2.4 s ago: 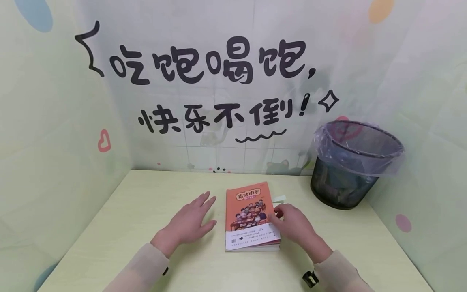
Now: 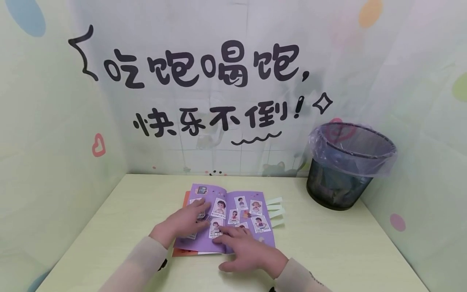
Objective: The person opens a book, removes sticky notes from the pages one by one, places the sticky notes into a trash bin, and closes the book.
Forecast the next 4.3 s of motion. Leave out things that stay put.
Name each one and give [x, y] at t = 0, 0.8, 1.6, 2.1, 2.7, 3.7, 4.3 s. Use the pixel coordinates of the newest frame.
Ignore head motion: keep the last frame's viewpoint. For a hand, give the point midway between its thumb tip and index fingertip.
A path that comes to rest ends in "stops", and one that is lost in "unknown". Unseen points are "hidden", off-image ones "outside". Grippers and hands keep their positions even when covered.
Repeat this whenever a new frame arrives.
pale green sticky strip: [274, 200] [274, 200] [274, 200] [274, 200] [272, 190] [273, 201] [273, 201]
left hand: [204, 214] [204, 224] [204, 224] [204, 223] [203, 219] stops
right hand: [209, 253] [255, 221] [255, 225] [256, 223] [256, 216] [250, 211] [242, 209]

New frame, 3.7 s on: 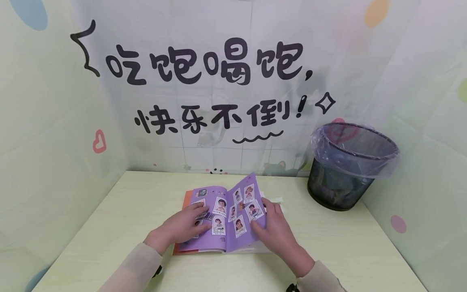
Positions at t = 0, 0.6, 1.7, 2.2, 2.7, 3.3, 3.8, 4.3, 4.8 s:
left hand: [203, 217] [201, 217] [183, 212] [195, 202] [216, 210] [221, 216] [222, 219] [222, 219] [227, 222]
right hand: [251, 210] [243, 208] [214, 242] [210, 246] [210, 247] [234, 226] [248, 214] [244, 214] [247, 211]

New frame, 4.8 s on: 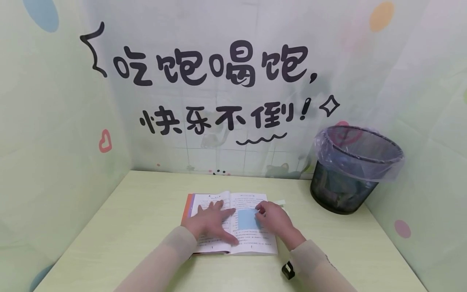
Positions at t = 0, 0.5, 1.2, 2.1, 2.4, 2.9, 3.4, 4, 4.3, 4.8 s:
blue square sticky note: [249, 219] [249, 220] [250, 221] [276, 189] [295, 169] [334, 143] [365, 138] [361, 144] hidden hidden
right hand: [250, 212] [251, 214] [256, 218] [284, 189] [302, 170] [345, 146] [373, 143] [374, 148] [369, 146] [324, 149]

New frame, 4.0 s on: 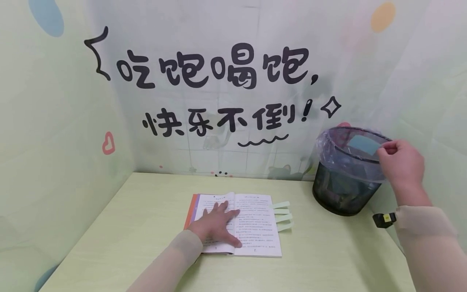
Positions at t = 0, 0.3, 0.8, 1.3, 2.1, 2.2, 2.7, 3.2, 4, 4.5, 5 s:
pale green sticky strip: [281, 204] [281, 204] [281, 204] [281, 204] [281, 204] [281, 204] [279, 205] [279, 207] [286, 177] [302, 161] [327, 145]
right hand: [376, 149] [371, 147] [326, 150] [291, 178] [275, 204] [276, 205] [277, 205] [278, 207] [287, 178] [300, 162] [327, 148]

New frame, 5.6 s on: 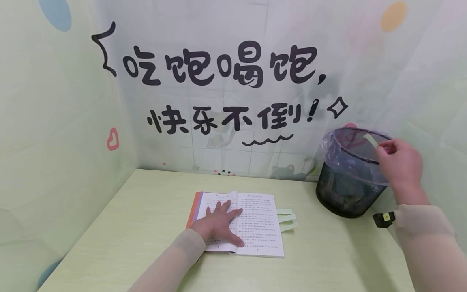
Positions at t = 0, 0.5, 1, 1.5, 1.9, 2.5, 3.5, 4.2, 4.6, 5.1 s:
right hand: [373, 147] [373, 148] [325, 162] [279, 199] [273, 216] [265, 212] [243, 208] [220, 231] [218, 233] [223, 232]

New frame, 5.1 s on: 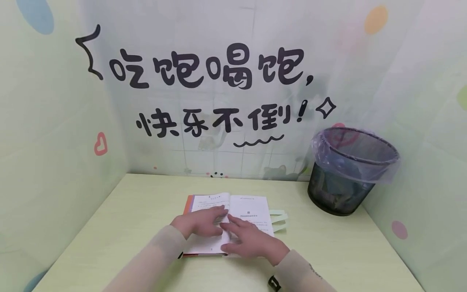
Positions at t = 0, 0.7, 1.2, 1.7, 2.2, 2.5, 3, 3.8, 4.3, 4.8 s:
right hand: [215, 234] [260, 224] [260, 219] [258, 220] [257, 222] [257, 219] [255, 216] [243, 202] [229, 215] [214, 229]

